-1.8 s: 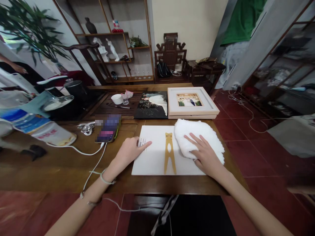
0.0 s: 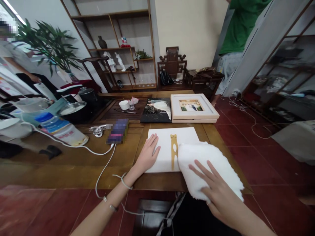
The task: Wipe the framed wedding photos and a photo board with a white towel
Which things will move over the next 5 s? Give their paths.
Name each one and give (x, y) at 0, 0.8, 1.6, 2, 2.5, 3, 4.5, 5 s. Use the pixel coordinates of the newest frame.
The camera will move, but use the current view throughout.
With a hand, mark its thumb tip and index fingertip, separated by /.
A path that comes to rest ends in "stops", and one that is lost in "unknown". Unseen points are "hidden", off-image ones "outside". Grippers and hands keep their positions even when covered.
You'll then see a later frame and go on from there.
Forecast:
white fluffy towel: (208, 169) (192, 168) (185, 167) (175, 133) (182, 153) (173, 169) (209, 175) (193, 133)
left hand: (159, 147)/(160, 137) (157, 146)/(160, 137) (156, 146)/(160, 137) (155, 146)/(159, 137) (155, 146)/(159, 137) (148, 142)/(151, 131) (160, 151)/(162, 141) (160, 150)/(162, 139)
right hand: (213, 198)/(200, 196) (191, 192)/(179, 189) (180, 189)/(172, 186) (168, 147)/(162, 142) (177, 172)/(168, 169) (166, 194)/(161, 189) (218, 205)/(203, 203) (190, 147)/(183, 144)

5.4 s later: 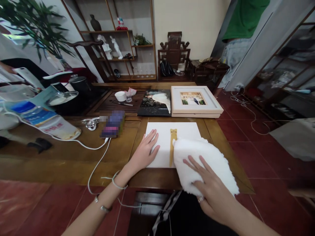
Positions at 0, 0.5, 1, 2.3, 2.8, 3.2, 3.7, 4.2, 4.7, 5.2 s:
white fluffy towel: (203, 167) (188, 130) (184, 150) (170, 144) (182, 134) (166, 125) (201, 143) (198, 133) (205, 158) (195, 129)
left hand: (159, 146)/(162, 135) (158, 145)/(161, 134) (157, 144)/(161, 135) (148, 139)/(151, 129) (156, 144)/(160, 138) stops
right hand: (204, 195)/(189, 191) (181, 145)/(173, 141) (178, 173)/(169, 167) (161, 167)/(157, 163) (176, 149)/(168, 147) (161, 132)/(155, 132) (200, 164)/(192, 163) (193, 148)/(186, 146) (208, 181)/(196, 180) (191, 142)/(185, 141)

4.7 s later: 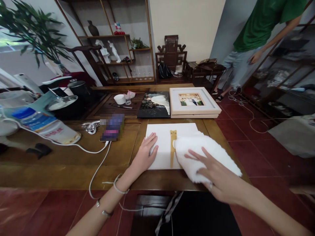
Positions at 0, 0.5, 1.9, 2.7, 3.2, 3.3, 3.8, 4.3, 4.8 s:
white fluffy towel: (205, 157) (194, 129) (181, 153) (182, 148) (163, 126) (170, 125) (201, 154) (193, 129) (207, 168)
right hand: (208, 181)/(197, 180) (191, 142)/(184, 142) (173, 176)/(166, 170) (177, 169)/(168, 165) (155, 130)/(150, 130) (163, 129)/(158, 129) (202, 174)/(196, 175) (191, 141)/(186, 142) (213, 195)/(204, 196)

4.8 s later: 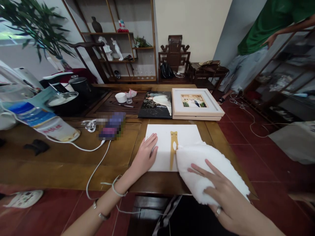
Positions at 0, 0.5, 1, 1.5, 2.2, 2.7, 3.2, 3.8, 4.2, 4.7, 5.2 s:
white fluffy towel: (209, 172) (188, 139) (183, 137) (184, 167) (167, 156) (181, 132) (184, 127) (208, 162) (200, 131) (204, 151) (187, 159)
left hand: (156, 147)/(160, 138) (156, 147)/(160, 138) (156, 147)/(160, 138) (155, 147)/(160, 138) (141, 137)/(147, 128) (157, 147)/(162, 141) (157, 147)/(161, 142) (157, 147)/(161, 143) (157, 147)/(161, 143) (158, 149)/(162, 145) (157, 149)/(162, 143)
right hand: (214, 201)/(205, 202) (180, 155)/(173, 152) (176, 153)/(169, 150) (172, 194)/(166, 187) (157, 183)/(151, 176) (174, 143)/(167, 142) (177, 132)/(173, 134) (211, 183)/(201, 185) (195, 143)/(189, 143) (202, 167)/(194, 167) (178, 182)/(170, 176)

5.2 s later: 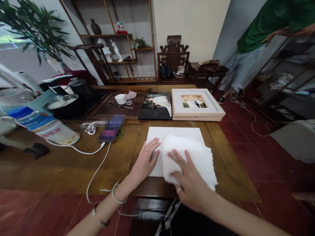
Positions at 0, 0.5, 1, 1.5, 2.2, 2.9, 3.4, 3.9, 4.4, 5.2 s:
white fluffy towel: (188, 161) (181, 134) (187, 170) (167, 152) (165, 131) (208, 155) (202, 137) (212, 170) (198, 137) (184, 142)
left hand: (158, 151)/(162, 144) (159, 151)/(164, 144) (158, 151)/(164, 143) (146, 145)/(153, 133) (159, 151)/(164, 143) stops
right hand: (180, 184)/(171, 179) (174, 151)/(168, 146) (175, 200)/(169, 191) (159, 174)/(154, 169) (157, 135)/(153, 137) (207, 175)/(200, 175) (198, 149)/(192, 149) (214, 194)/(207, 195) (191, 144)/(188, 148) (180, 157)/(173, 156)

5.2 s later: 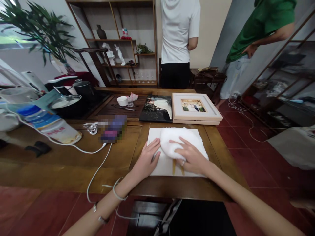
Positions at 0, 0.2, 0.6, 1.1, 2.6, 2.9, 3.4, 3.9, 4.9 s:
white fluffy towel: (183, 144) (181, 135) (184, 174) (182, 137) (203, 140) (212, 170) (198, 133) (213, 179) (184, 151)
right hand: (179, 158)/(172, 158) (173, 147)/(167, 146) (178, 202)/(169, 195) (172, 151)/(166, 147) (199, 150)/(195, 154) (211, 189)/(205, 192) (192, 139)/(189, 143) (217, 201)/(208, 202) (178, 168)/(171, 166)

